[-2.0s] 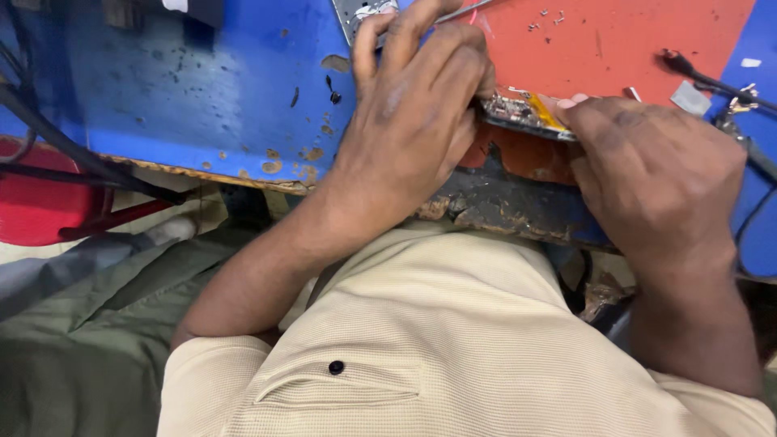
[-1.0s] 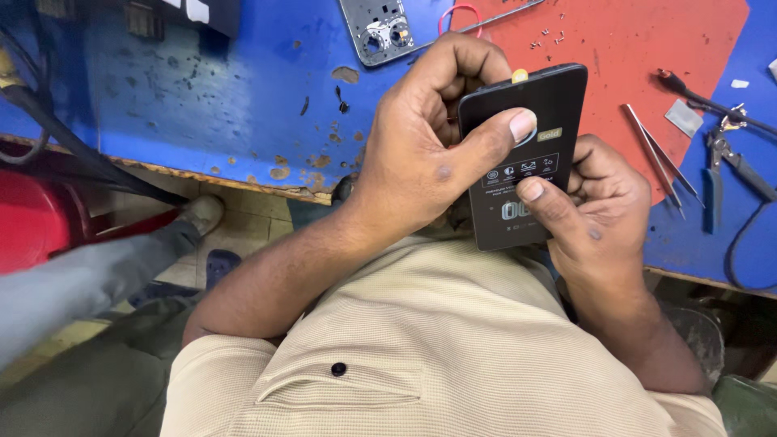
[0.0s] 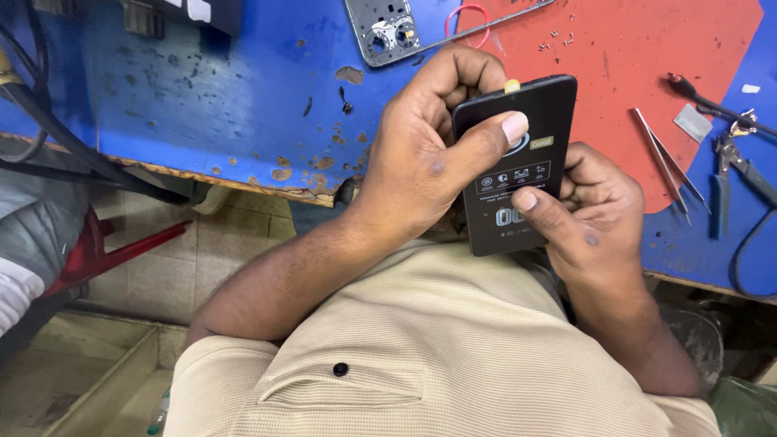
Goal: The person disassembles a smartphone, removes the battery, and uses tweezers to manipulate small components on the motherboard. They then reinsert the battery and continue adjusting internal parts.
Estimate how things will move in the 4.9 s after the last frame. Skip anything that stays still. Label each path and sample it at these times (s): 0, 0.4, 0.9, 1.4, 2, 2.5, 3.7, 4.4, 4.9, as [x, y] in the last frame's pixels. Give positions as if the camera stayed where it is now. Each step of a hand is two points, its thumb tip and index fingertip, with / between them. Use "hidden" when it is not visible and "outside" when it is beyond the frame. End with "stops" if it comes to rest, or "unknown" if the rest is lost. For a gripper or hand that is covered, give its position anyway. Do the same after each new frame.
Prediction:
opened smartphone with yellow-edged battery: [515, 166] [520, 167] [527, 143] [566, 113] [564, 108] [474, 97] [468, 95] [536, 136] [524, 150]
left hand: [514, 126]/[500, 101] [514, 136]/[498, 107] [502, 149]/[485, 102] [563, 204]/[552, 92] [545, 187]/[536, 68] [425, 135]/[424, 48] [428, 136]/[425, 49] [497, 151]/[460, 43] [486, 180]/[468, 80]
right hand: [521, 195]/[528, 168] [529, 195]/[536, 164] [476, 213]/[577, 102] [538, 209]/[606, 92] [528, 198]/[605, 86] [530, 161]/[556, 60] [477, 177]/[486, 113] [612, 181]/[525, 131] [516, 210]/[563, 102]

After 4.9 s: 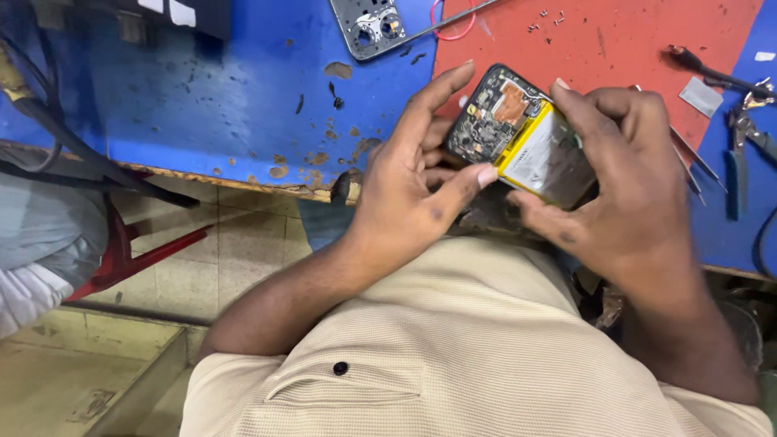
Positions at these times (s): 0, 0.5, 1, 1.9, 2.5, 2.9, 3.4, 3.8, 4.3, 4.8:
opened smartphone with yellow-edged battery: [524, 138] [541, 140] [537, 129] stops
metal tweezers: [690, 158] [680, 137] [675, 124] [694, 154] [597, 160] [564, 164] [587, 156] [593, 145] stops
left hand: [484, 171]/[460, 68] [457, 142]/[457, 124] [470, 142]/[476, 121] [463, 153]/[475, 125] [424, 120]/[436, 105] [421, 123]/[440, 100] [434, 131]/[445, 106] [470, 159]/[480, 127] [476, 162]/[463, 125] [476, 162]/[461, 124]
right hand: [519, 201]/[562, 85] [540, 195]/[548, 103] [685, 176]/[707, 139] [703, 153]/[714, 133] [527, 156]/[562, 146] [509, 156]/[530, 150] [533, 165]/[549, 165] [539, 181]/[563, 160] [544, 143]/[566, 144] [536, 144]/[556, 144]

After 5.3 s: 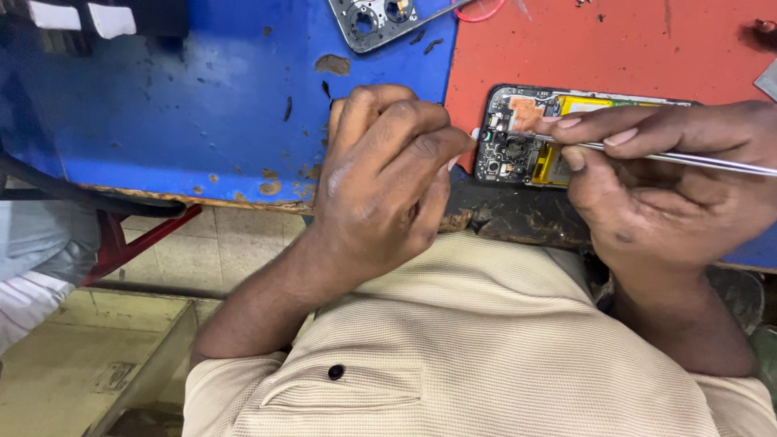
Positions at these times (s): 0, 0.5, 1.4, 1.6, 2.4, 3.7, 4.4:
metal tweezers: [656, 155] [636, 155] [638, 149] [643, 139] [642, 163] [629, 151] [644, 165]
left hand: [437, 165]/[457, 145] [435, 170]/[459, 145] [452, 179]/[475, 150] [450, 182]/[482, 143] [443, 180]/[464, 143] [443, 178]/[463, 143] [450, 192]/[467, 153]
right hand: [579, 142]/[611, 138] [561, 144]/[611, 134] [568, 145]/[594, 130] [603, 129]/[624, 137] [576, 146]/[587, 141] [604, 153]/[613, 144] [560, 146]/[573, 155]

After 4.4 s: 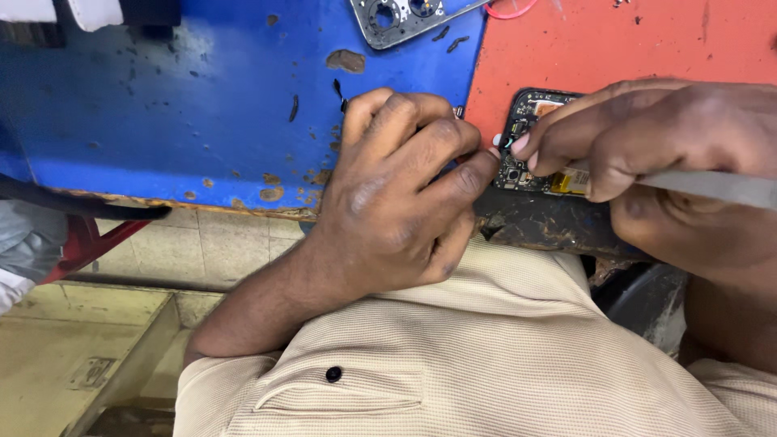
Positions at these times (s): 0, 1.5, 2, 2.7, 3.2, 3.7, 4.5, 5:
metal tweezers: [680, 183] [735, 121] [736, 130] [685, 130] [747, 143] [609, 178] [503, 234] [617, 201]
left hand: [466, 200]/[488, 162] [482, 193]/[512, 149] [467, 191]/[503, 154] [402, 133]/[403, 100] [458, 145]/[468, 112] [488, 161]/[515, 133] [448, 152]/[478, 108] [464, 181]/[492, 140]
right hand: [584, 156]/[607, 170] [734, 117]/[702, 116] [710, 129]/[682, 119] [742, 127]/[702, 106] [625, 140]/[626, 115] [565, 149]/[579, 134] [551, 177]/[517, 148] [600, 142]/[586, 123]

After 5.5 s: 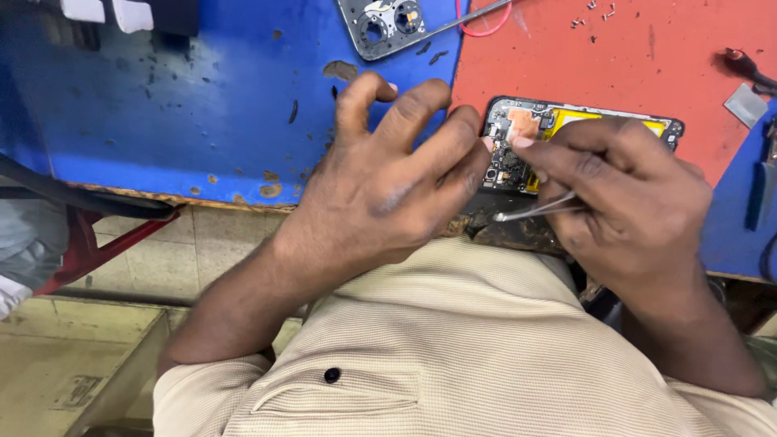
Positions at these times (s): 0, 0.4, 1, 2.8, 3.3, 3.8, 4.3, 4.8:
metal tweezers: [540, 209] [498, 220] [608, 224] [712, 126] stops
left hand: [456, 180]/[475, 148] [452, 176]/[468, 153] [445, 183]/[480, 151] outside unknown
right hand: [550, 171]/[526, 140] [520, 200]/[493, 151] [600, 186]/[587, 142] unknown

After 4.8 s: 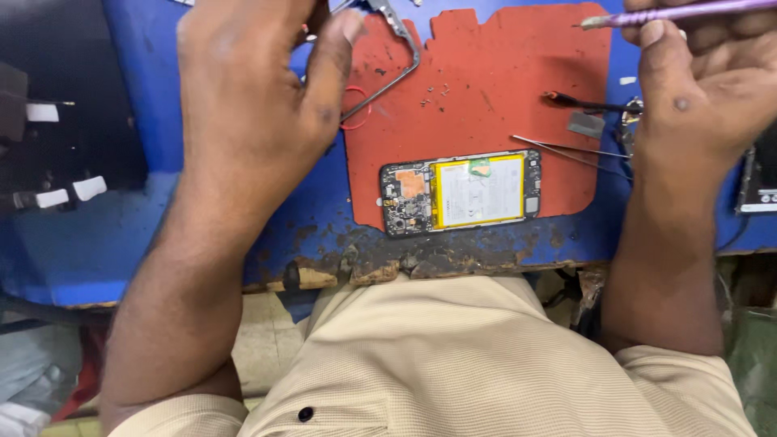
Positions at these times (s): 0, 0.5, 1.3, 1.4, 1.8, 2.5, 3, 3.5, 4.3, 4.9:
purple precision screwdriver: [680, 12] [663, 29] [603, 95] [604, 96] [606, 114] [600, 113] [534, 146] [465, 158] [420, 166] [436, 158]
left hand: [331, 37]/[326, 35] [386, 75]/[389, 66] [484, 143]/[468, 126] [479, 141]/[466, 124] [475, 139]/[457, 127] [361, 140]/[355, 96] [409, 240]/[414, 202] stops
right hand: [657, 32]/[684, 9] [673, 57]/[704, 35] [574, 109]/[654, 61] [576, 110]/[657, 62] [572, 127]/[648, 85] [587, 121]/[621, 96] [504, 147]/[551, 117] [447, 166]/[470, 128] [422, 176]/[437, 161] [430, 167]/[458, 144]

